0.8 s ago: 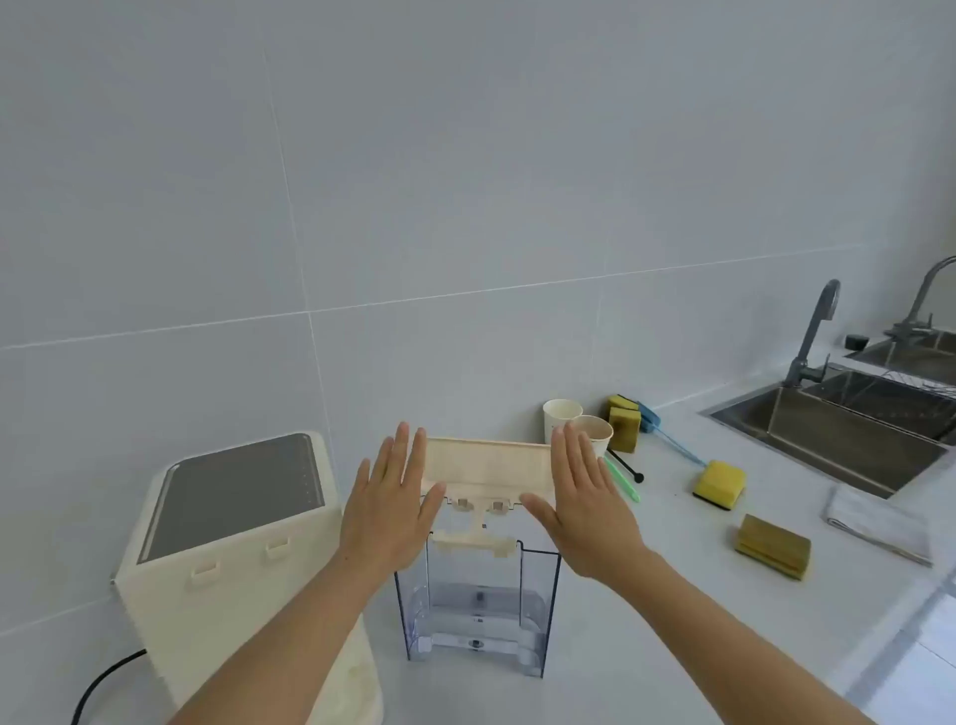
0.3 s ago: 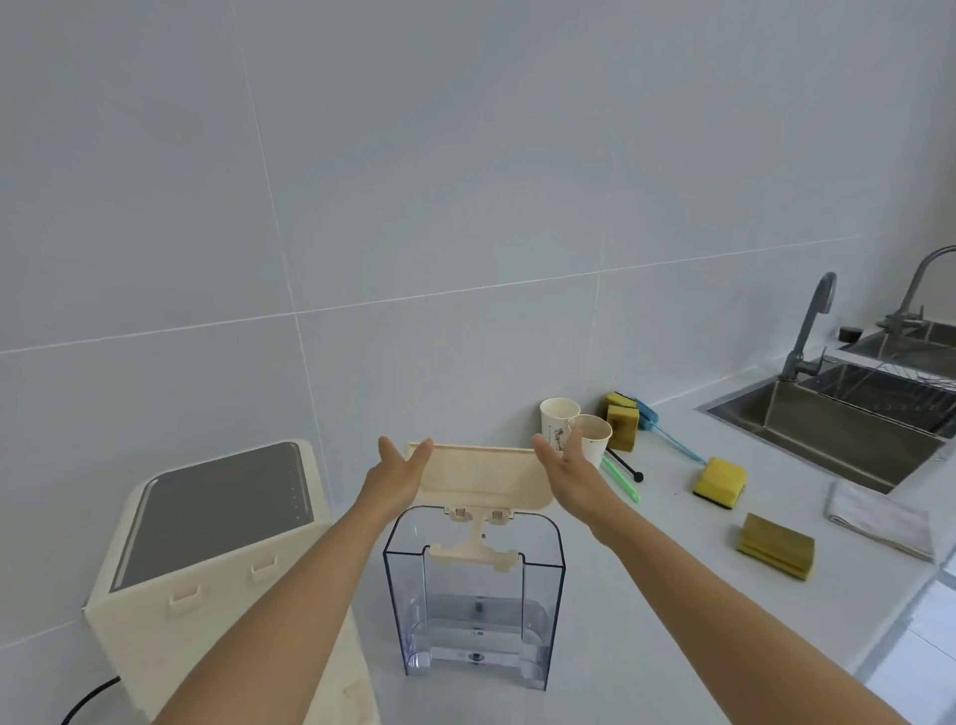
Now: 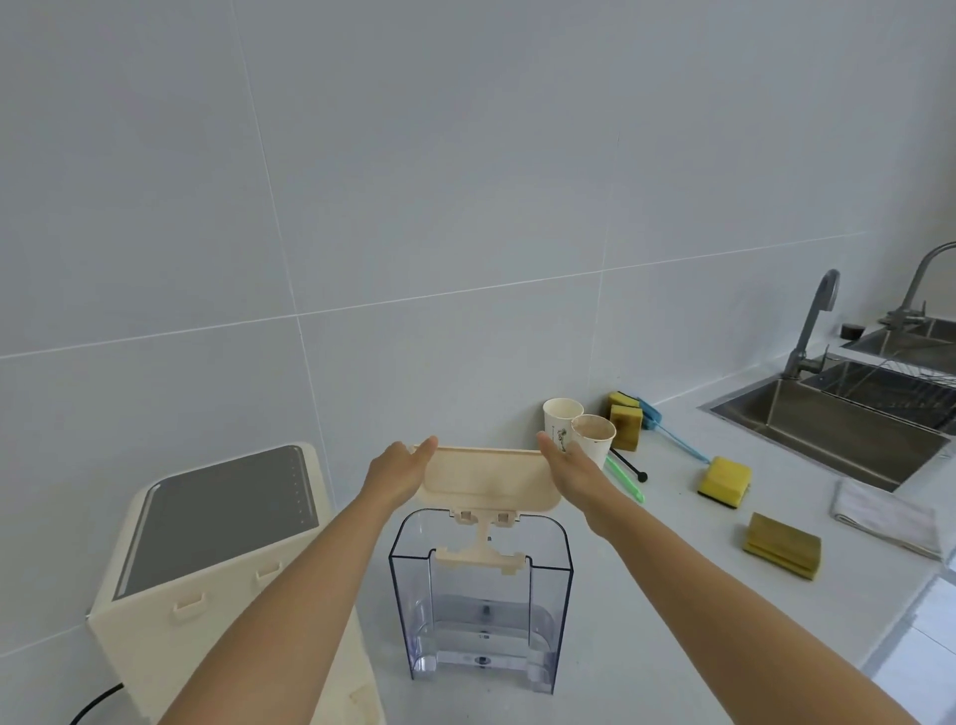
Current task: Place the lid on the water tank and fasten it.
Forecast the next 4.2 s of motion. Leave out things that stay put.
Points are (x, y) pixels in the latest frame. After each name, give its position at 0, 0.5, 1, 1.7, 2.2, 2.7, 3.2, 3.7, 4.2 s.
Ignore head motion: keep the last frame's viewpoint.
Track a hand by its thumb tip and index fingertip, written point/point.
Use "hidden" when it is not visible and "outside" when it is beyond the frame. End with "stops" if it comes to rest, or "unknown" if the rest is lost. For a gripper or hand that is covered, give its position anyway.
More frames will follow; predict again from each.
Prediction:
cream tank lid: (488, 478) (490, 480) (481, 504) (480, 536) (480, 535) (480, 535) (484, 560) (482, 543) (480, 563)
clear plastic water tank: (482, 604) (482, 604) (482, 604) (483, 618) (488, 620) (486, 623) (490, 677) (490, 700) outside
left hand: (431, 436)/(406, 464) (425, 441)/(407, 464) (413, 506)/(391, 488) (417, 580)/(395, 545) (429, 536)/(386, 562) (428, 526)/(388, 536) (455, 504)/(471, 501) (542, 575)/(527, 527) (536, 659)/(523, 609)
right hand: (538, 430)/(558, 435) (550, 448)/(548, 464) (559, 509)/(564, 489) (550, 575)/(563, 545) (530, 493)/(548, 487) (523, 531)/(532, 541) (486, 588)/(528, 607) (491, 477)/(499, 455) (443, 511)/(438, 512)

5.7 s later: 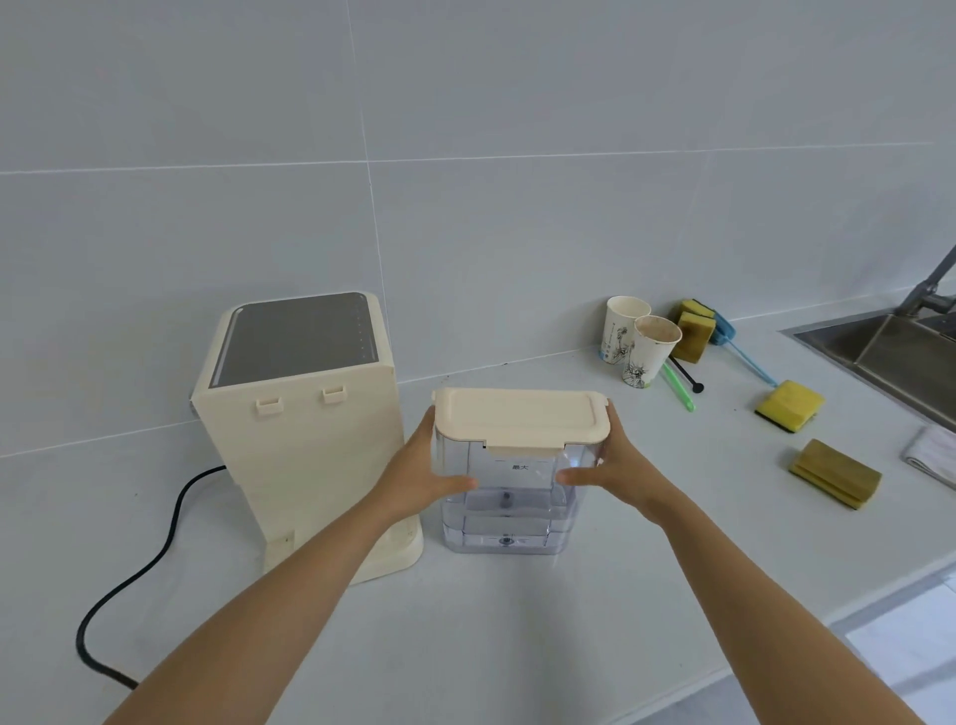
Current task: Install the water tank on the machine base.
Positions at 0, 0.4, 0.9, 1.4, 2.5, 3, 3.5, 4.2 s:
cream tank lid: (521, 416) (522, 417) (395, 382) (288, 349) (305, 396) (304, 397) (310, 405) (313, 405)
clear plastic water tank: (512, 496) (512, 497) (408, 476) (310, 461) (320, 489) (320, 492) (322, 500) (324, 501)
left hand: (480, 477)/(442, 399) (482, 486)/(452, 427) (355, 483)/(324, 441) (248, 470)/(225, 420) (268, 497)/(253, 444) (268, 499)/(249, 442) (271, 505)/(258, 454) (275, 501)/(249, 460)
right hand: (551, 480)/(574, 404) (549, 498)/(563, 438) (443, 469)/(456, 406) (349, 447)/(361, 396) (355, 480)/(367, 417) (353, 481)/(371, 419) stops

